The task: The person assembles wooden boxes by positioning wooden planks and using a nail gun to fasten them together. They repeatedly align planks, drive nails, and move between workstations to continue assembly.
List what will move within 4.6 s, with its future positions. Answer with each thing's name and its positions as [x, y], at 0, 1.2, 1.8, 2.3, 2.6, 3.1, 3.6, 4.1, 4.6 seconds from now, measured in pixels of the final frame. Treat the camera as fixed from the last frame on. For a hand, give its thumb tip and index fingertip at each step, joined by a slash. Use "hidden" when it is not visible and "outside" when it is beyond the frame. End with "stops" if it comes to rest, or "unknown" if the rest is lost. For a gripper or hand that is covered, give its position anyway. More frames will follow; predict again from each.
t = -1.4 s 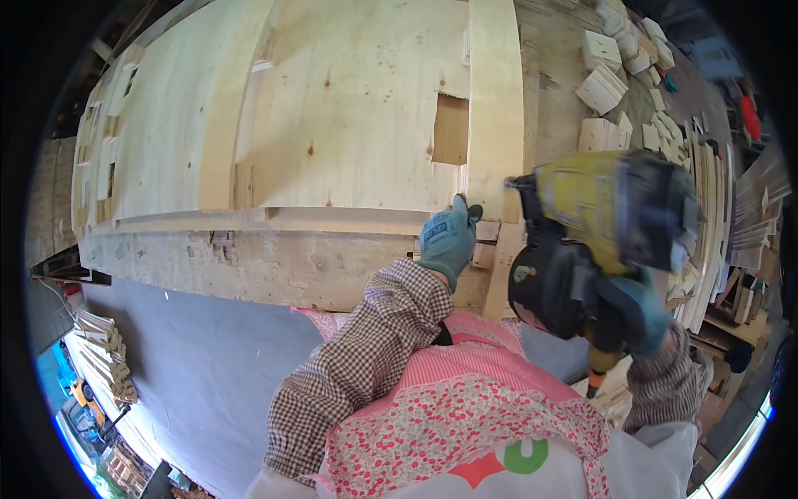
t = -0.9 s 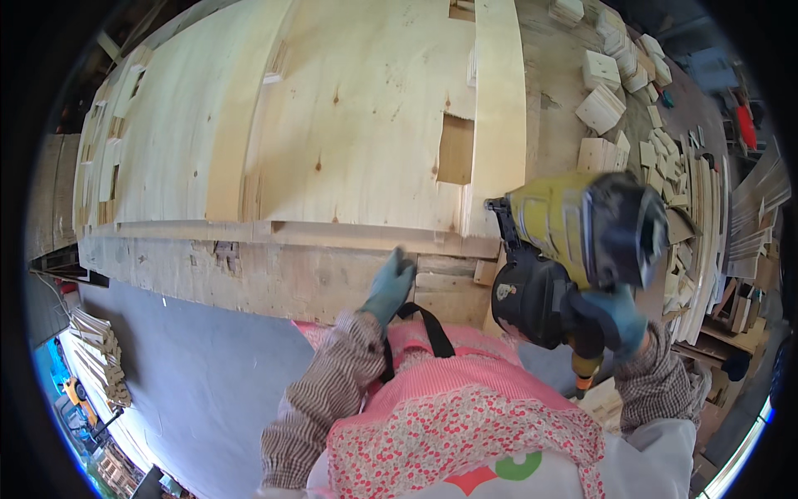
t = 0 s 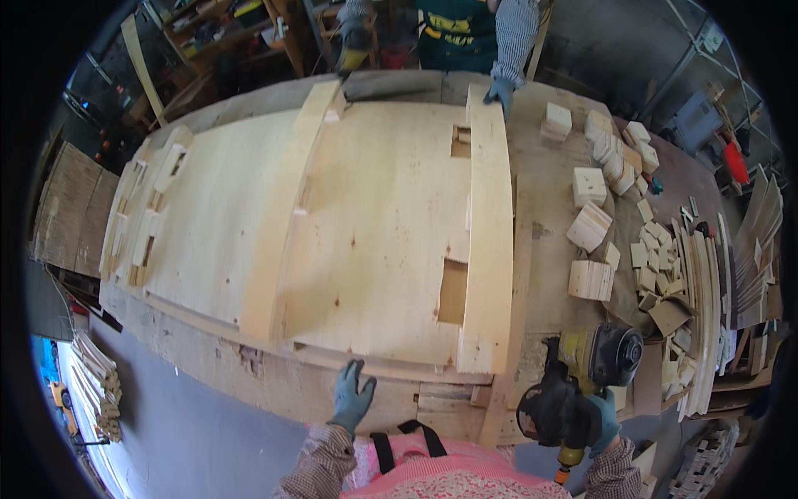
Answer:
yellow and black coil nail gun: [576, 380] [547, 275] [533, 318] [551, 307] [557, 302] [566, 296] [549, 312] [553, 313] [557, 311]
smooth orange-tinted plank: [282, 200] [282, 200] [282, 200] [279, 214] [284, 212] [282, 216] [271, 221] [279, 215] [283, 209]
right hand: [574, 406]/[582, 387] [565, 298]/[556, 302] [541, 325]/[535, 327] [565, 325]/[562, 314] [559, 333]/[561, 319] [577, 323]/[576, 308] [549, 346]/[552, 340] [549, 343]/[554, 336] [556, 337]/[561, 328]

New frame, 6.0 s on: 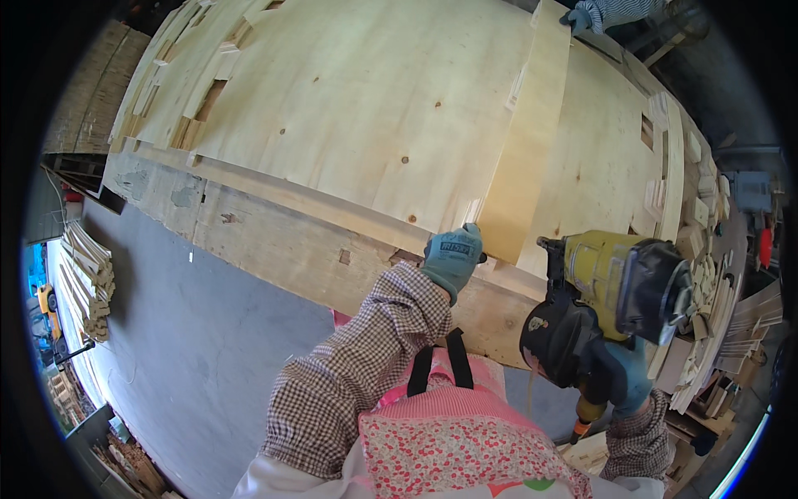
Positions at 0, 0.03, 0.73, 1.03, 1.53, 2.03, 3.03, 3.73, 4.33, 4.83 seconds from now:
yellow and black coil nail gun: [596, 306] [592, 304] [599, 311] [571, 287] [573, 287] [600, 323] [584, 344] [612, 263] [600, 94] [599, 225]
left hand: [481, 254]/[466, 241] [482, 254]/[466, 241] [475, 242]/[463, 229] [474, 249]/[447, 223] [362, 238]/[340, 210] [375, 276]/[368, 252] [406, 224]/[371, 172] [423, 217]/[375, 170] stops
right hand: [595, 356]/[593, 346] [591, 356]/[590, 346] [599, 370]/[594, 364] [583, 340]/[579, 337] [580, 326]/[574, 325] [599, 364]/[599, 355] [577, 381]/[579, 368] [619, 309]/[611, 301] [622, 109]/[614, 115] [606, 240]/[599, 241]

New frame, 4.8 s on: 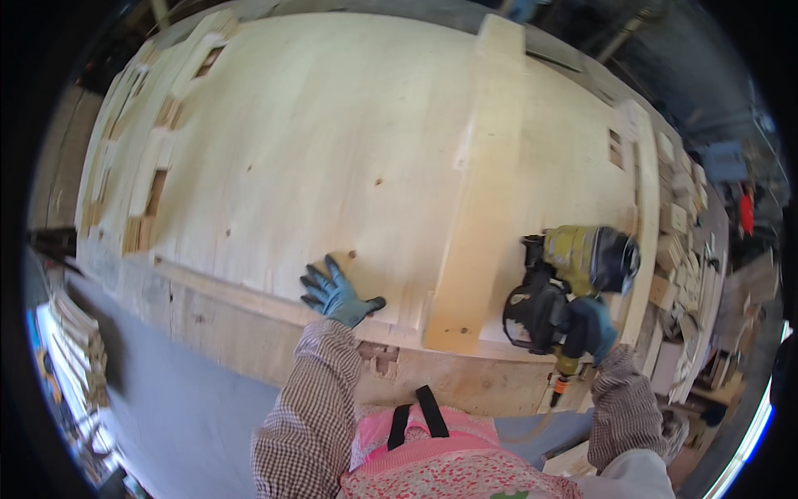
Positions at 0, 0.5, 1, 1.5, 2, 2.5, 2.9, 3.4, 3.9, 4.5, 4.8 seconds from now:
yellow and black coil nail gun: [567, 284] [550, 278] [567, 266] [538, 271] [555, 283] [567, 276] [565, 294] [558, 310] [461, 467] [259, 351] [254, 339]
pale plank with small knots: [143, 131] [143, 131] [143, 131] [143, 131] [143, 131] [143, 131] [143, 131] [143, 131] [143, 131] [142, 165] [143, 169]
left hand: [380, 302]/[322, 260] [367, 295]/[317, 252] [317, 369]/[318, 358] [352, 403]/[348, 391] [352, 465]/[347, 455] [294, 435]/[291, 425] [321, 448]/[314, 437] [280, 428]/[271, 418] [133, 269]/[135, 266] [130, 234]/[134, 231] [131, 233]/[135, 231]
right hand: [575, 300]/[568, 301] [545, 300]/[543, 292] [570, 294]/[584, 286] [543, 303]/[557, 292] [566, 302]/[565, 294] [579, 308]/[586, 303] [580, 308]/[563, 303] [563, 323]/[561, 310] [416, 381]/[434, 361] [262, 384]/[276, 364] [253, 374]/[269, 350]

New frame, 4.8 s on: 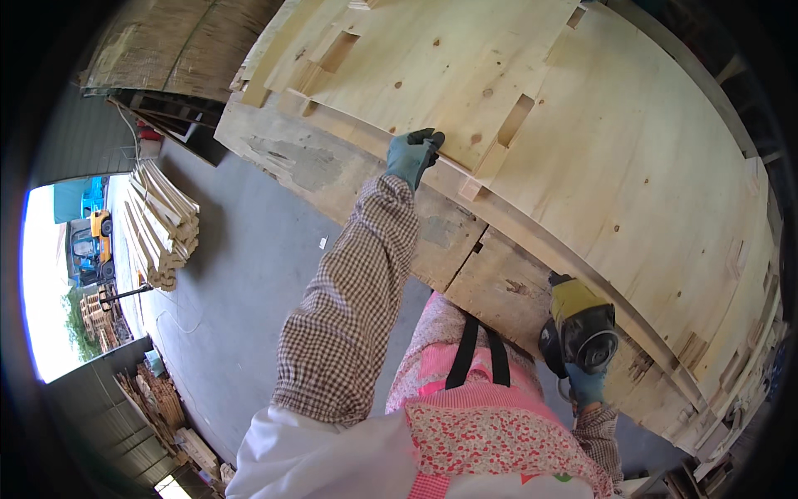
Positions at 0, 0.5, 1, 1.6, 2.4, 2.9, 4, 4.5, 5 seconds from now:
yellow and black coil nail gun: [577, 328] [572, 329] [549, 203] [519, 174] [557, 15] [542, 120] [506, 135] hidden hidden
pale plank with small knots: [499, 72] [520, 64] [528, 58] [531, 41] stops
pale plank with a large dark knot: [312, 27] [312, 27] [312, 27] [312, 27] [312, 27] [312, 27] [322, 26] [341, 15] [341, 15]
left hand: [441, 135]/[435, 133] [455, 153]/[450, 148] [454, 155]/[453, 147] [369, 182]/[361, 161] [341, 160]/[332, 140] [323, 160]/[310, 144] [313, 92]/[318, 94] [277, 208]/[281, 210] [284, 270]/[291, 269]
right hand: [568, 362]/[590, 342] [563, 351]/[574, 332] [525, 267]/[533, 261] [500, 223]/[510, 209] [567, 15]/[568, 23] [556, 139]/[555, 148] [458, 128]/[457, 138] [284, 125]/[288, 130] [240, 162]/[246, 163]

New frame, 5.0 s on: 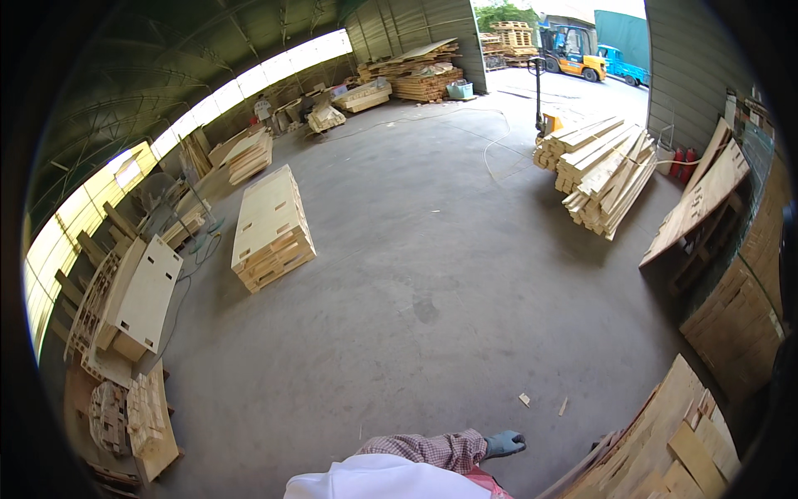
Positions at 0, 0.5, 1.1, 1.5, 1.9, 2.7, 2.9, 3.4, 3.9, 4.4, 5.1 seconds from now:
left hand: [524, 447]/[521, 448] [536, 452]/[537, 445] [626, 495]/[642, 482] outside/[658, 498] outside [659, 432]/[658, 433] [656, 424]/[655, 422] outside outside outside outside
right hand: [634, 483]/[628, 488] outside unknown

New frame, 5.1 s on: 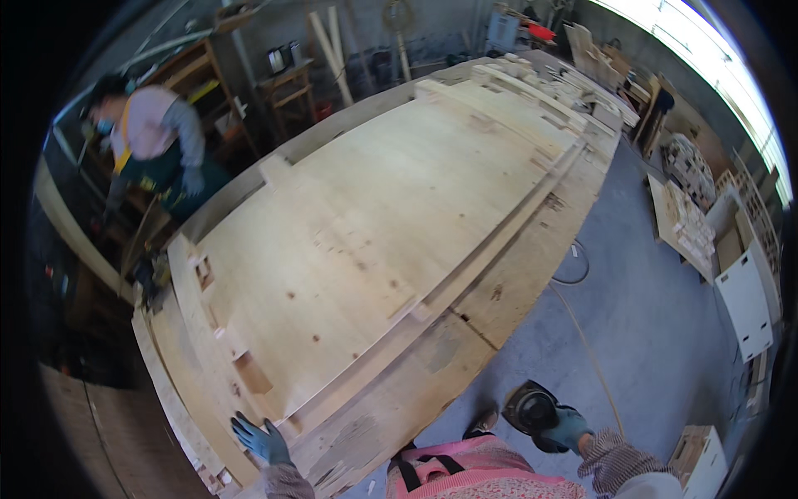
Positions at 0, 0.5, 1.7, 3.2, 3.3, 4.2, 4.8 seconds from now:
yellow and black coil nail gun: [534, 414] [612, 450] [664, 292] [586, 136] [586, 136] [590, 131] [593, 128]
left hand: [265, 422]/[240, 415] [456, 363]/[435, 343] [570, 213]/[554, 204] [622, 219]/[619, 225] [621, 218]/[618, 223] [608, 199]/[603, 206] [591, 185]/[585, 190]
right hand: [538, 430]/[544, 421] [604, 455]/[605, 456] [660, 293]/[659, 299] [596, 145]/[586, 135] [596, 145]/[586, 135] [592, 135]/[589, 127] [593, 130]/[591, 124]

